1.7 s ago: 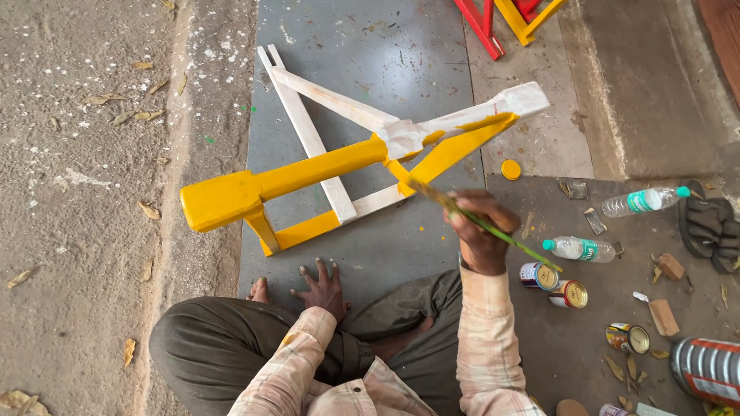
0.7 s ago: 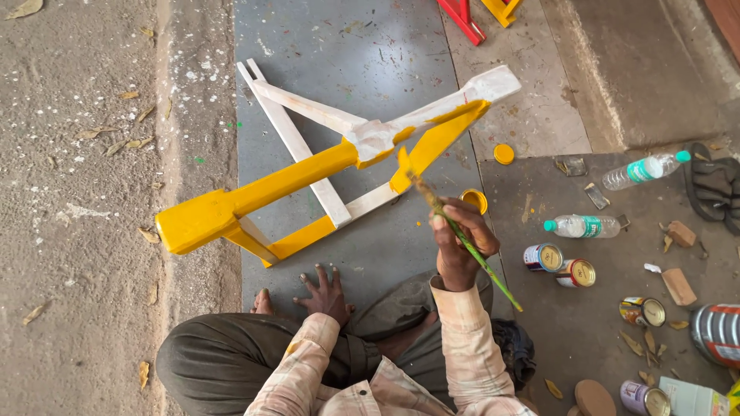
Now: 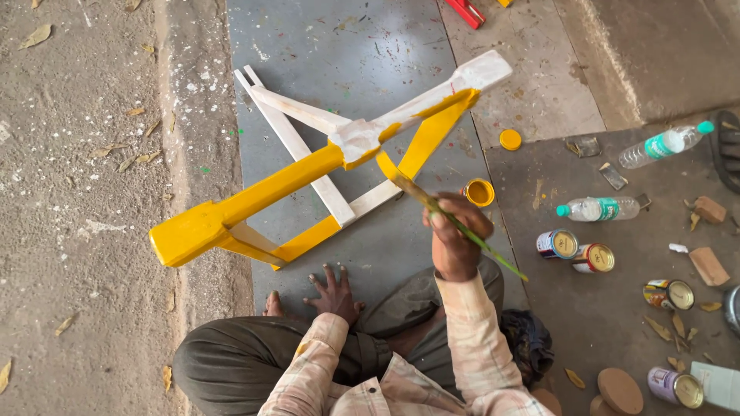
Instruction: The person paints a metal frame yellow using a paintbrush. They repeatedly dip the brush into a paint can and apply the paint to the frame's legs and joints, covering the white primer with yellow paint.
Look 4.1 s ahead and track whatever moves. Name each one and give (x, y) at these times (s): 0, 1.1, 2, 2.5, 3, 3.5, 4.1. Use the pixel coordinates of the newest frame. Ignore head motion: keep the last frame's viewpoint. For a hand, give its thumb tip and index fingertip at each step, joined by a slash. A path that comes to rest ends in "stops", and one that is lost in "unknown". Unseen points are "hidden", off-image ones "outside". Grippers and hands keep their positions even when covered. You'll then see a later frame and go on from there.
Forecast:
green-handled paintbrush: (451, 220) (450, 195) (467, 186) (501, 165) (511, 158) (540, 150) (533, 144)
right hand: (437, 220)/(443, 206) (438, 198)/(441, 184) (451, 184)/(449, 171) (459, 158)/(457, 145) (447, 156)/(447, 144) (470, 135)/(469, 127) (476, 130)/(476, 122)

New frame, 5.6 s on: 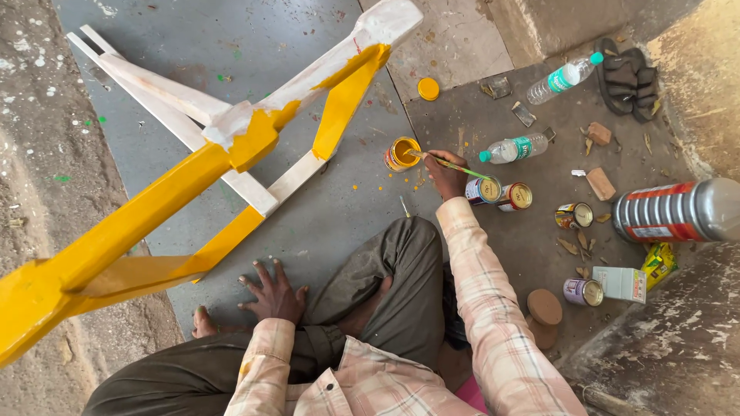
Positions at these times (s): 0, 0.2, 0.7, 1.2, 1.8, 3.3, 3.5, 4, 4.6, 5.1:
green-handled paintbrush: (449, 164) (446, 165) (455, 170) (499, 178) (438, 113) (452, 125) (440, 126) (448, 140) (435, 119) (430, 116)
left hand: (306, 289)/(277, 260) (305, 290)/(276, 261) (305, 291)/(276, 262) (311, 285)/(281, 256) (320, 279)/(290, 253) (327, 277)/(294, 253) stops
right hand: (422, 148)/(423, 146) (417, 148)/(420, 145) (429, 152)/(430, 151) (481, 155)/(485, 150) (404, 107)/(396, 95) (393, 120)/(390, 104) (387, 123)/(383, 105) (379, 125)/(378, 113) (349, 118)/(347, 103) (336, 123)/(332, 102)

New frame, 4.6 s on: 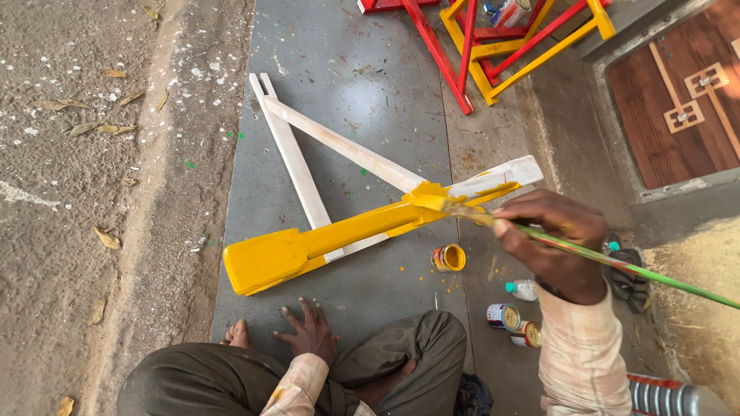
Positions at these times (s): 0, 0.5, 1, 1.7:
green-handled paintbrush: (567, 246) (571, 243) (582, 261) (595, 219)
right hand: (497, 221)/(500, 212) (492, 222)/(495, 208) (520, 238)/(522, 224) (537, 204)/(537, 192)

